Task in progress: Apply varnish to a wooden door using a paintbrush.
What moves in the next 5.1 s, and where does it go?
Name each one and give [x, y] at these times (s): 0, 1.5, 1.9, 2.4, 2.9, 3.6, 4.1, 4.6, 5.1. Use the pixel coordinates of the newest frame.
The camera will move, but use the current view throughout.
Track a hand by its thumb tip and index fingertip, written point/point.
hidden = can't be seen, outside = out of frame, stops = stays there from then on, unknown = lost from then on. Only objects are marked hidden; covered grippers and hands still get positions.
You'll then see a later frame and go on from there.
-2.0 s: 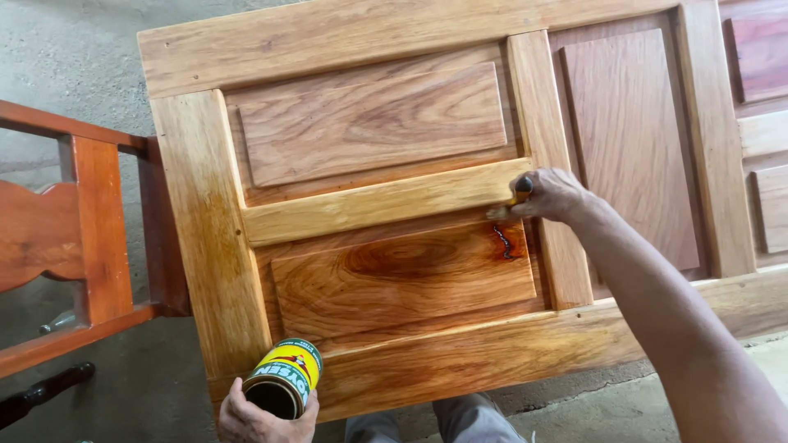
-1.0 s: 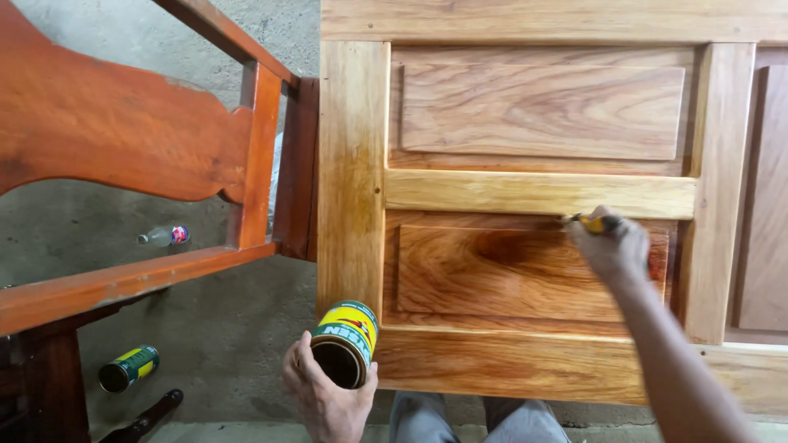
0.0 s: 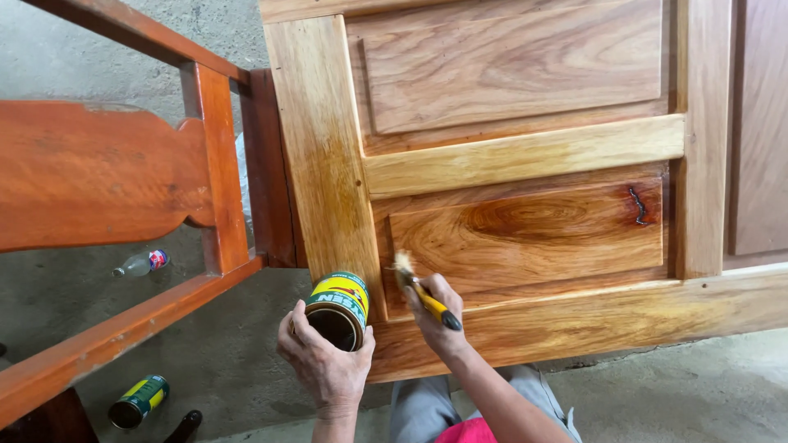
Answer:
yellow and green varnish can: [336, 311] [342, 310] [344, 310] [332, 338] [340, 363] [361, 353] [383, 348] [445, 351] [462, 357]
yellow-handled paintbrush: [426, 297] [467, 275] [560, 265] [447, 241] [448, 232] [520, 226] [599, 257] [668, 266] [536, 231]
left hand: [368, 330]/[298, 304] [368, 330]/[299, 302] [372, 331]/[302, 302] [362, 363]/[287, 330] [366, 390]/[297, 347] [325, 354]/[324, 340] [349, 348]/[348, 333] [412, 346]/[415, 330] [431, 352]/[434, 334]
right hand: [416, 284]/[430, 288] [461, 264]/[474, 275] [537, 252]/[543, 261] [432, 237]/[442, 241] [427, 227]/[437, 234] [504, 218]/[509, 222] [591, 248]/[595, 256] [651, 252]/[658, 259] [525, 227]/[527, 236]

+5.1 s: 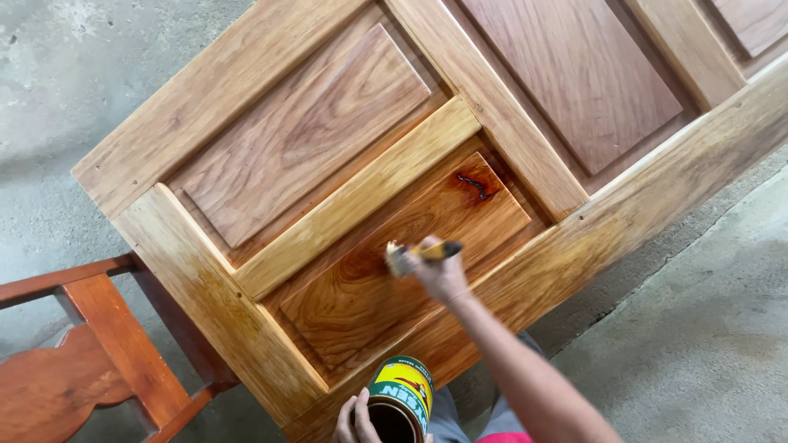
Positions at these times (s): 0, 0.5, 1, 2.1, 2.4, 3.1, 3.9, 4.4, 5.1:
yellow and green varnish can: [399, 401] [411, 394] [432, 386] outside outside outside outside outside [429, 418]
yellow-handled paintbrush: [421, 253] [417, 262] [554, 205] [478, 307] [370, 361] [451, 288] [384, 363] [591, 218] [523, 188]
left hand: [369, 408]/[361, 392] [381, 403]/[372, 387] [453, 414]/[399, 375] outside outside outside outside unknown
right hand: [409, 255]/[415, 262] [407, 260]/[416, 262] [539, 203]/[555, 206] [477, 300]/[456, 293] [368, 358]/[354, 355] [442, 289]/[436, 290] [373, 367]/[382, 362] [569, 220]/[577, 216] [508, 192]/[515, 190]

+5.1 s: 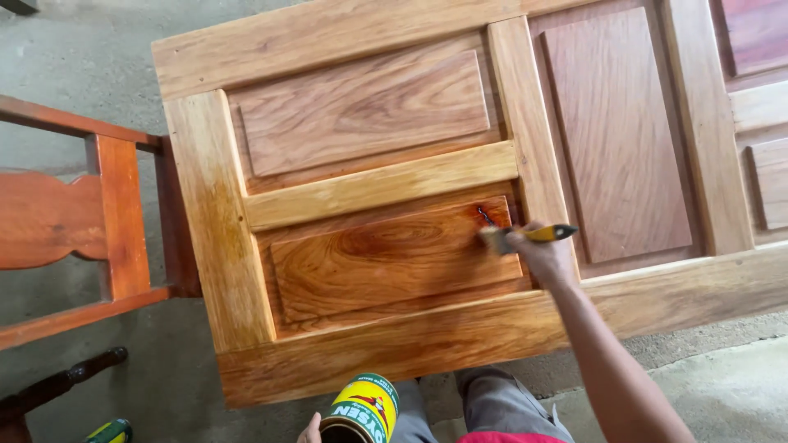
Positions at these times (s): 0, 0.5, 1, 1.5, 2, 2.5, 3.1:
yellow and green varnish can: [359, 413] [365, 392] [336, 387] [315, 384] [320, 379] [314, 384] [318, 378]
yellow-handled paintbrush: [527, 235] [394, 188] [453, 168] [330, 198] [343, 199] [316, 195] [311, 214]
left hand: [318, 409]/[325, 406] [326, 402]/[323, 388] [309, 401]/[300, 384] [291, 396]/[280, 385] [296, 395]/[285, 384] [292, 400]/[281, 387] [294, 393]/[285, 380]
right hand: [513, 234]/[519, 235] [399, 185]/[400, 175] [430, 168]/[440, 173] [316, 198]/[327, 202] [334, 197]/[340, 195] [299, 198]/[309, 203] [307, 215]/[310, 212]

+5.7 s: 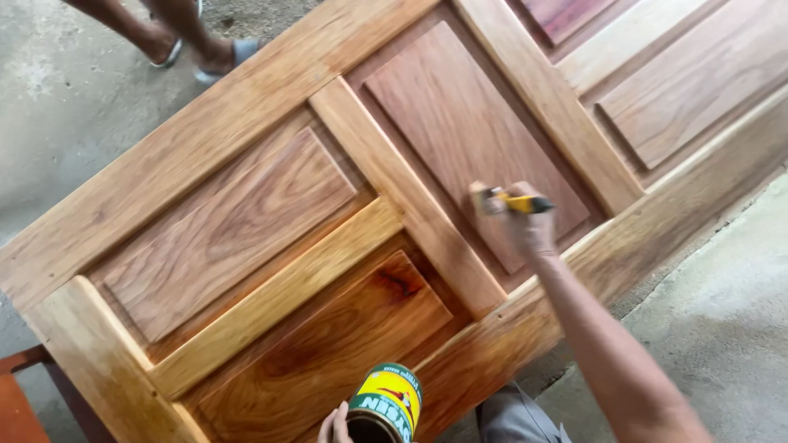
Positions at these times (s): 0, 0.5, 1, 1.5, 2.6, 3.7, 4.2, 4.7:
yellow and green varnish can: hidden [472, 305] [481, 260] [470, 264] [459, 281] [455, 274] [413, 353] [377, 424]
yellow-handled paintbrush: [510, 202] [573, 285] [564, 289] [507, 288] [519, 294] [447, 166] [468, 260] [438, 235]
right hand: [493, 204]/[499, 204] [550, 277]/[552, 279] [532, 284]/[539, 279] [505, 285]/[491, 267] [491, 289]/[505, 283] [432, 183]/[437, 177] [452, 255]/[445, 253] [422, 240]/[417, 236]

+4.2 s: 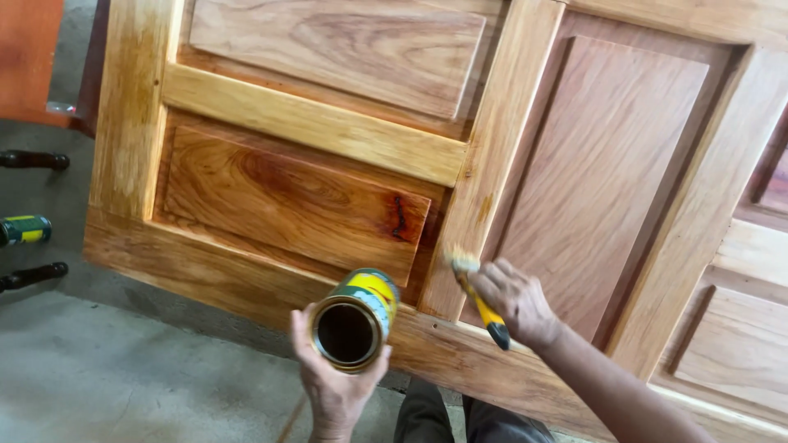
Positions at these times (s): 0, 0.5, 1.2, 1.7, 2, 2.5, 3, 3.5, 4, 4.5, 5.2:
yellow and green varnish can: [355, 320] [284, 324] [284, 318] [283, 318] [282, 317] [289, 314] [296, 310] [300, 309] [298, 308] [290, 309] [274, 312]
yellow-handled paintbrush: [481, 302] [485, 257] [488, 287] [482, 285] [475, 313] [531, 228] [492, 313] [477, 266] [490, 225] [444, 312] [454, 177]
left hand: [389, 349]/[297, 315] [315, 335]/[220, 334] [324, 313]/[230, 314] [318, 311]/[228, 315] [317, 312]/[226, 320] [319, 313]/[236, 315] [322, 313]/[239, 310] [322, 311]/[243, 309] [321, 310]/[246, 307] [317, 306]/[244, 304] [307, 302]/[240, 300]
right hand: [475, 283]/[472, 276] [469, 244]/[469, 236] [465, 284]/[473, 280] [462, 291]/[468, 286] [462, 291]/[468, 290] [504, 228]/[515, 229] [474, 314]/[481, 311] [473, 255]/[476, 250] [468, 233]/[475, 236] [443, 299]/[442, 291] [438, 184]/[449, 177]

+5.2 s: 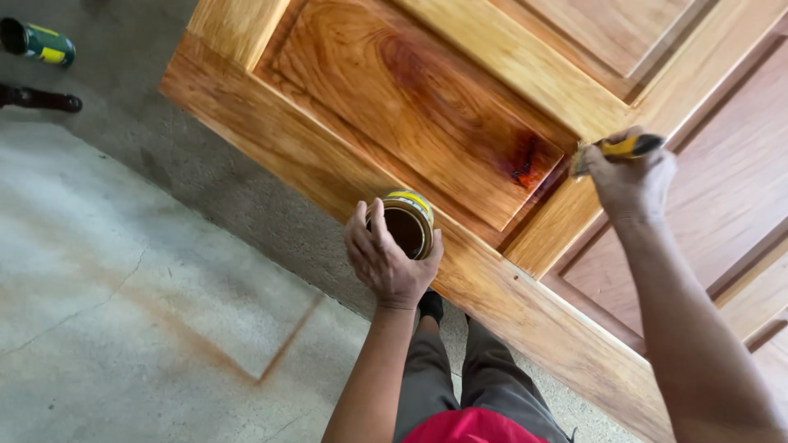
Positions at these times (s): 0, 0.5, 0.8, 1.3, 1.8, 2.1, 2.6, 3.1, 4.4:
yellow and green varnish can: [401, 225] [398, 227] [398, 227] [407, 223] [415, 222] [417, 219] [419, 221] [419, 223] [403, 222]
yellow-handled paintbrush: [616, 150] [559, 188] [622, 158] [521, 298] [639, 192] [553, 290] [616, 231] [579, 283] [576, 295]
left hand: [434, 227]/[374, 200] [431, 228]/[371, 201] [429, 228]/[370, 203] [436, 227]/[378, 201] [438, 229]/[381, 201] [439, 228]/[382, 198] [439, 229]/[383, 199] [431, 231]/[377, 200] [407, 230]/[354, 194]
right hand: [593, 151]/[607, 149] [538, 195]/[543, 193] [597, 155]/[609, 154] [511, 286]/[516, 282] [618, 190]/[625, 194] [548, 271]/[552, 272] [595, 226]/[601, 229] [567, 285]/[568, 282] [569, 279]/[571, 285]

